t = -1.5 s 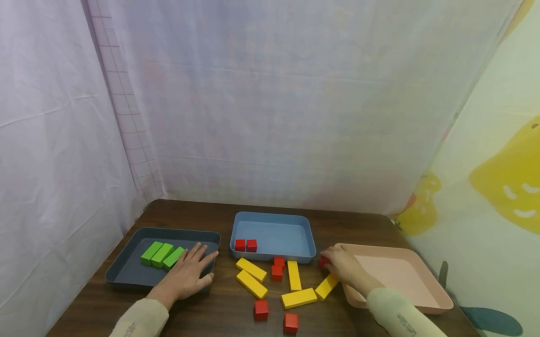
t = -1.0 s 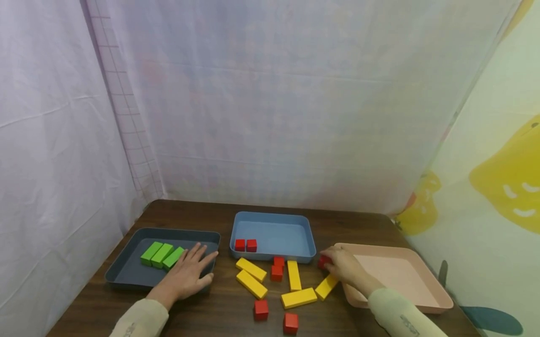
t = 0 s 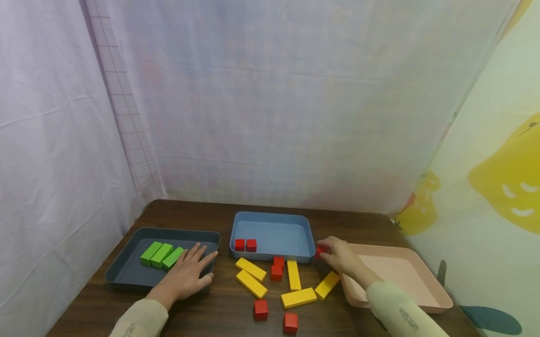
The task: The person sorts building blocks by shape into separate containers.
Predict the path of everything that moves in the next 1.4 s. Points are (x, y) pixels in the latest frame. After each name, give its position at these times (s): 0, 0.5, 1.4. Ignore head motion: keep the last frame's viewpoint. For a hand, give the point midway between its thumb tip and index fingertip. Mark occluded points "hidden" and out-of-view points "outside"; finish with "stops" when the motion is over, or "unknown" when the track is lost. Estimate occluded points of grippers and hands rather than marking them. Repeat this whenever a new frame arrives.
red cube: (321, 251) (323, 240) (278, 239)
right hand: (325, 246) (328, 236) (287, 234)

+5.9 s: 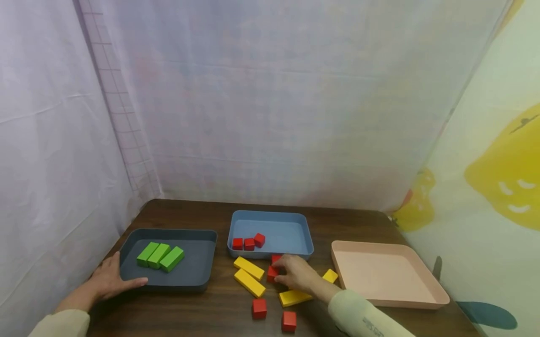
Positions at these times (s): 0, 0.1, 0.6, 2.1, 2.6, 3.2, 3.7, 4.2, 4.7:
red cube: (273, 274) (273, 274) (274, 266) (272, 237) (271, 242) stops
right hand: (281, 270) (281, 270) (282, 261) (279, 234) (283, 231) (285, 234) (288, 258) (301, 305) (300, 317)

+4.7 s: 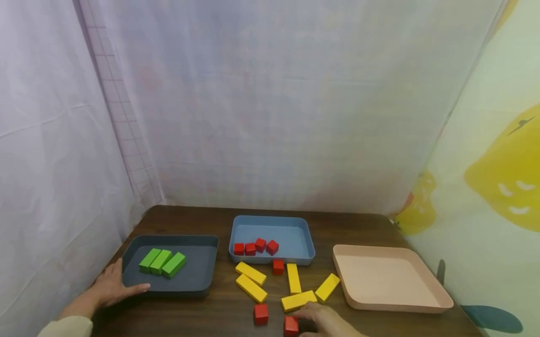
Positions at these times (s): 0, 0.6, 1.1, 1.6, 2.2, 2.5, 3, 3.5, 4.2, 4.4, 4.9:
red cube: (291, 327) (290, 324) (289, 281) (293, 249) (294, 226) (289, 231) (279, 238) stops
right hand: (303, 322) (296, 317) (297, 278) (301, 247) (302, 224) (297, 229) (289, 231) (290, 230) (279, 249) (276, 262) (272, 297)

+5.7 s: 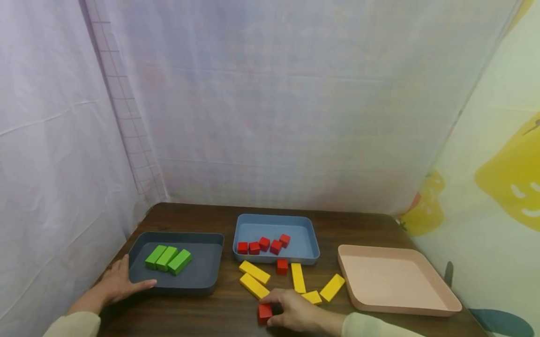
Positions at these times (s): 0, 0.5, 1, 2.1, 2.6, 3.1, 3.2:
red cube: (265, 314) (265, 314) (265, 311) (270, 278) (278, 252) (296, 227) (299, 225)
right hand: (270, 307) (270, 307) (270, 304) (276, 274) (283, 249) (303, 225) (306, 222)

